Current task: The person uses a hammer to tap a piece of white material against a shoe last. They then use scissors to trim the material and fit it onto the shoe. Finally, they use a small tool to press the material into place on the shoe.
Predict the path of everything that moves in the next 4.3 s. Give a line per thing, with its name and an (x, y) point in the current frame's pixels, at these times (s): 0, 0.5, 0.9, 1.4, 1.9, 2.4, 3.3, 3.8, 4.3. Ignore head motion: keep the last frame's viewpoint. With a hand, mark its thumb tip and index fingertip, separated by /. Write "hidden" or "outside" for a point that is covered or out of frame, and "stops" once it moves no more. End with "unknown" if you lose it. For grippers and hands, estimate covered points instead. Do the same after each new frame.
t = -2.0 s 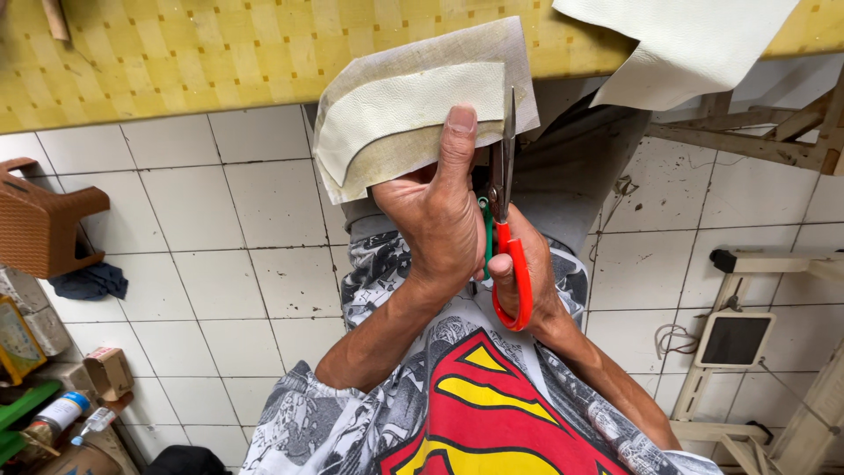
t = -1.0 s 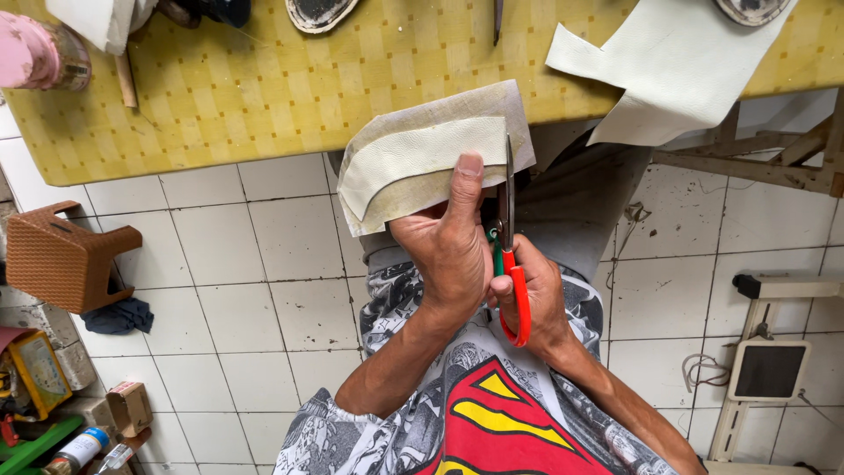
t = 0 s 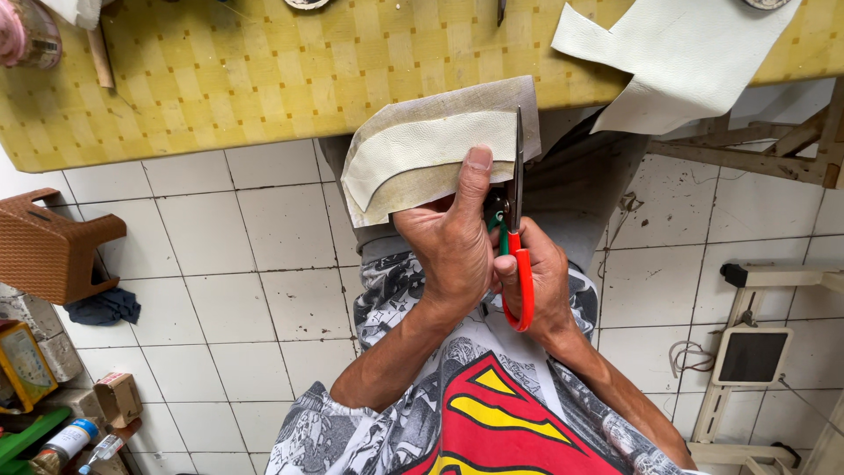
scissors with red and green handles: (513, 224) (519, 219) (521, 218) (521, 212) (617, 180) (691, 282) (610, 196) (591, 185) (582, 186)
curved white leather piece with backing: (438, 142) (442, 148) (441, 151) (443, 156) (417, 185) (370, 200) (477, 222) (470, 207) (467, 202)
left hand: (488, 153)/(447, 133) (497, 160)/(469, 145) (497, 163)/(472, 152) (493, 167)/(479, 172) (488, 214)/(470, 192) (421, 228)/(437, 236) (498, 282)/(507, 268) (466, 229)/(459, 203) (462, 214)/(453, 192)
right hand: (497, 261)/(485, 245) (501, 251)/(487, 234) (503, 248)/(489, 236) (506, 245)/(493, 236) (537, 205)/(556, 193) (684, 299)/(718, 320) (538, 244)/(554, 223) (520, 232)/(540, 212) (516, 230)/(534, 213)

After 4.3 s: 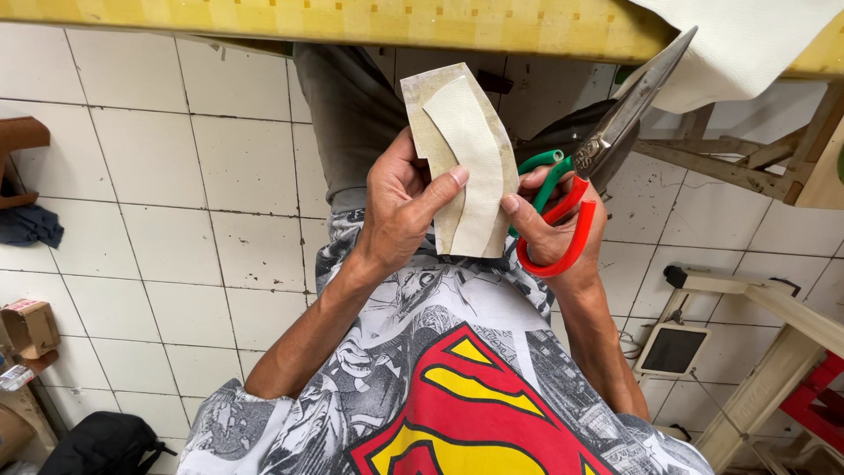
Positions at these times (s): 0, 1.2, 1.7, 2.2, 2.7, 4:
scissors with red and green handles: (589, 158) (640, 124) (718, 121) (568, 174) (484, 209) (488, 213)
curved white leather piece with backing: (468, 156) (480, 168) (484, 230) (367, 100) (377, 114) (385, 125)
left hand: (465, 165)/(457, 139) (469, 185)/(464, 162) (464, 224)/(466, 142) (445, 113)/(416, 68) (448, 116)/(419, 86) (457, 129)/(427, 95)
right hand: (512, 196)/(532, 181) (545, 170)/(561, 155) (567, 154)/(607, 144) (509, 216)/(513, 190) (469, 269)/(452, 222) (475, 261)/(461, 237)

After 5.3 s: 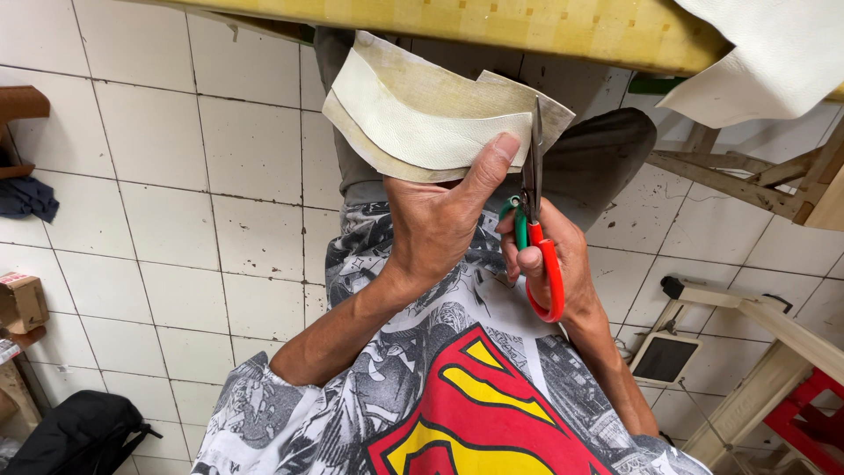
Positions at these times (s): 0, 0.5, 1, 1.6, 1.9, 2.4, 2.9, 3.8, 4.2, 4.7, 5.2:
scissors with red and green handles: (531, 211) (531, 210) (554, 228) (512, 255) (510, 232) (502, 219) (499, 216) (496, 217) (500, 212) stops
curved white leather piece with backing: (435, 124) (440, 124) (471, 59) (448, 64) (446, 65) (446, 71) (444, 76) (448, 92) (462, 116) (459, 124) (460, 131)
left hand: (516, 153)/(492, 109) (516, 155)/(494, 111) (550, 154)/(539, 134) (456, 126)/(377, 48) (449, 129)/(449, 103) (458, 144)/(445, 101) (458, 144)/(445, 100) (459, 147)/(447, 104) (467, 151)/(454, 109) (468, 155)/(453, 113) (474, 158)/(460, 116)
right hand: (523, 259)/(498, 232) (516, 254)/(501, 236) (560, 273)/(518, 244) (526, 291)/(496, 283) (519, 266)/(494, 266) (511, 252)/(485, 255) (506, 249)/(486, 254) (499, 249)/(485, 252) stops

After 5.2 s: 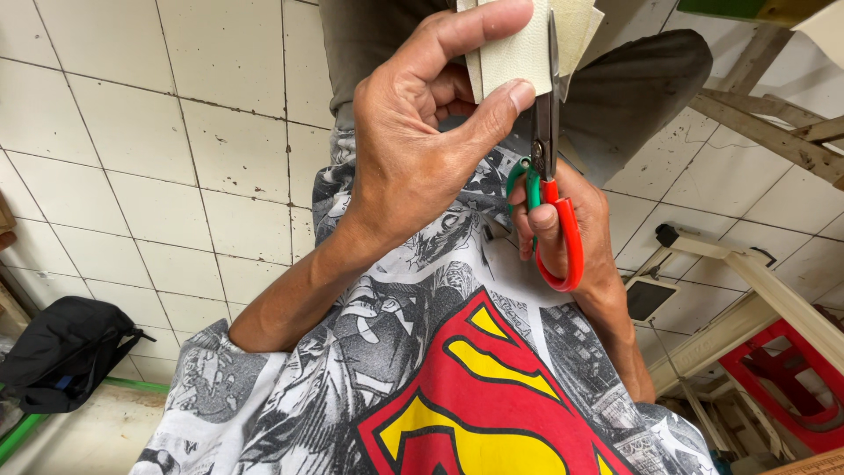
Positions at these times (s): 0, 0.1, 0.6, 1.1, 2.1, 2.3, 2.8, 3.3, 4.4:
scissors with red and green handles: (543, 158) (544, 158) (547, 159) (546, 157) (543, 164) (540, 172) (547, 163) (545, 166) (553, 187)
curved white leather piece with backing: (517, 42) (518, 43) (530, 17) (527, 29) (522, 15) (515, 5) (521, 27) (519, 34) (542, 21)
left hand: (529, 87)/(520, 18) (528, 90)/(517, 20) (531, 48)/outside (527, 61)/(524, 6) (525, 40)/outside (517, 26)/outside (528, 56)/outside (524, 60)/(513, 1) (542, 38)/outside

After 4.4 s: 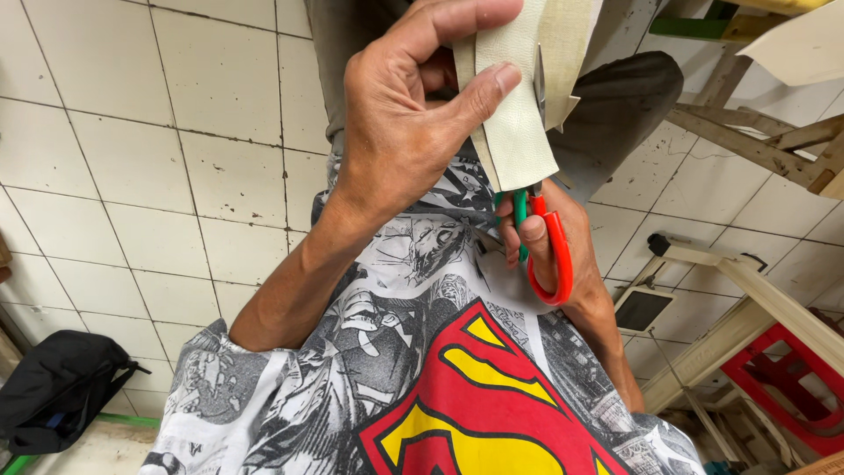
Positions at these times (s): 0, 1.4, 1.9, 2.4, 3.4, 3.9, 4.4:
scissors with red and green handles: (537, 201) (539, 206) (538, 212) (536, 204) (540, 227) (540, 224) (542, 217)
curved white leather piece with backing: (514, 55) (518, 50) (513, 66) (511, 71) (512, 101) (515, 93) (522, 97)
left hand: (515, 70)/(511, 15) (518, 66)/(516, 5) (509, 72)/(492, 29) (509, 50)/(505, 28) (518, 74)/(498, 57) (518, 50)/(439, 83) (526, 66)/(498, 70)
right hand: (528, 219)/(503, 216) (529, 216)/(502, 218) (524, 220)/(507, 220) (525, 218)/(505, 221) (517, 222)/(504, 222) (526, 226)/(505, 228) (534, 235)/(504, 235)

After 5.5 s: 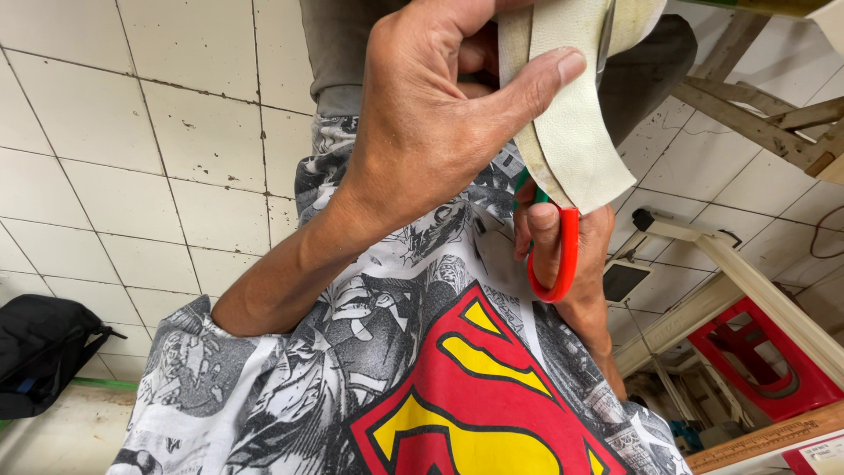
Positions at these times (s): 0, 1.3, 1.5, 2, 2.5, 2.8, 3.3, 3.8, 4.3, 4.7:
curved white leather piece with backing: (563, 86) (557, 63) (556, 67) (554, 70) (551, 63) (542, 59) (544, 96) (544, 101) (552, 102) (551, 103)
left hand: (574, 55)/(544, 52) (575, 81)/outside (572, 90)/(580, 1) (570, 90)/(575, 6) (569, 85)/outside (564, 78)/outside (562, 119)/(566, 44) (557, 124)/(568, 49) (566, 126)/(575, 51) (563, 128)/(572, 55)
right hand: (537, 206)/(518, 205) (548, 221)/(506, 208) (545, 223)/(510, 209) (535, 219)/(517, 255) (537, 224)/(514, 249) (540, 230)/(498, 213) (544, 219)/(516, 248) (544, 226)/(523, 216) (544, 221)/(524, 210) (542, 214)/(530, 212)

